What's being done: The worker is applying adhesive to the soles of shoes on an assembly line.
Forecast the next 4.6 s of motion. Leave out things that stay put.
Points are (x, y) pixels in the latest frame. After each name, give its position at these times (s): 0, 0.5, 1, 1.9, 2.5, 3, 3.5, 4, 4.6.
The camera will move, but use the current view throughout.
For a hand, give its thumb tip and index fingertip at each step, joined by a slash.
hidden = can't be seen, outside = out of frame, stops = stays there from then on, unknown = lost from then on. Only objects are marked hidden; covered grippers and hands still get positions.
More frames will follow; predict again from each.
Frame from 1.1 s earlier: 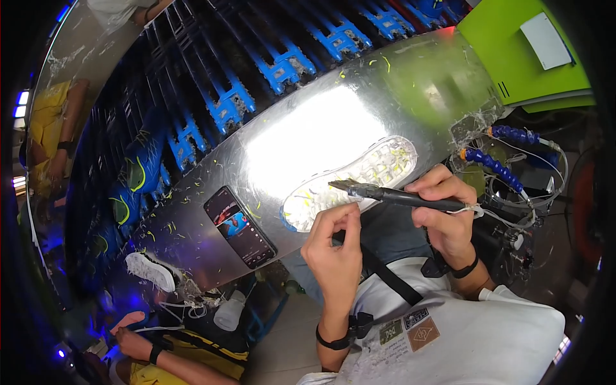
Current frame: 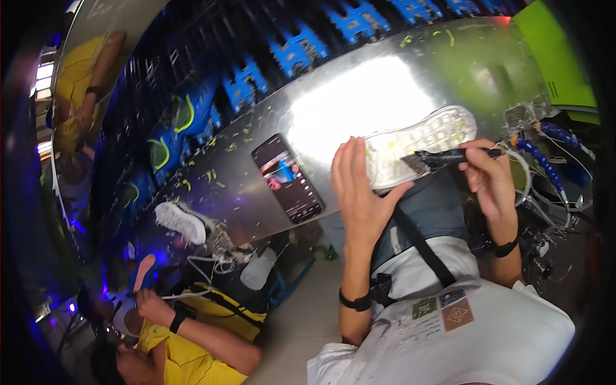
black glue brush with tube: (450, 157) (447, 154) (478, 136) (454, 169) (454, 194) (454, 175) (450, 175) (449, 168) (437, 149)
left hand: (407, 186)/(360, 140) (407, 183)/(357, 142) (407, 183)/(358, 141) (383, 190)/(375, 176) (403, 193)/(404, 183) (413, 201)/(417, 196) (413, 186)/(408, 168) (419, 177)/(416, 171) (405, 191)/(393, 167)
right hand: (468, 149)/(461, 146) (459, 136)/(461, 155) (491, 118)/(493, 132) (476, 181)/(472, 163) (460, 211)/(463, 197) (465, 192)/(466, 175) (470, 185)/(466, 167) (473, 178)/(472, 164) (458, 150)/(454, 138)

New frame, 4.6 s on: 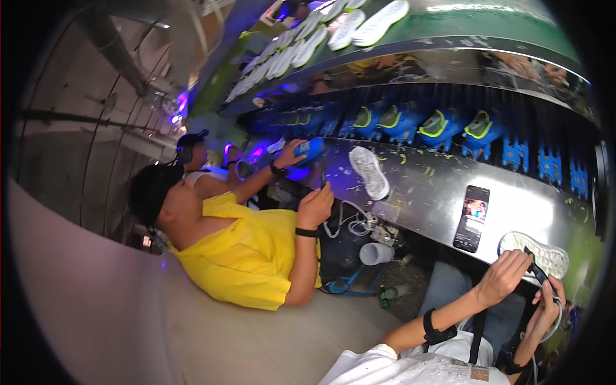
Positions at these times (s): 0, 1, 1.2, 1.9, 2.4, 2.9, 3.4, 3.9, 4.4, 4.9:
black glue brush with tube: (540, 274) (554, 286) (554, 281) (550, 285) (548, 282) (543, 285) (547, 279) (543, 270) (551, 266) (528, 293)
left hand: (521, 272)/(528, 252) (528, 294)/(535, 289) (532, 293)/(543, 281) (532, 284)/(539, 281) (534, 273)/(543, 263) (530, 272)/(537, 268) (521, 279)/(527, 269) (505, 276)/(508, 268) (494, 262)/(502, 274) (489, 320)/(501, 311)
right hand: (548, 283)/(551, 276) (556, 294)/(557, 288) (560, 291)/(560, 285) (550, 296)/(555, 288) (554, 293)/(556, 285) (548, 294)/(551, 287) (559, 291)/(557, 285) (554, 277)/(553, 272) (555, 286)/(555, 270) (506, 321)/(523, 301)

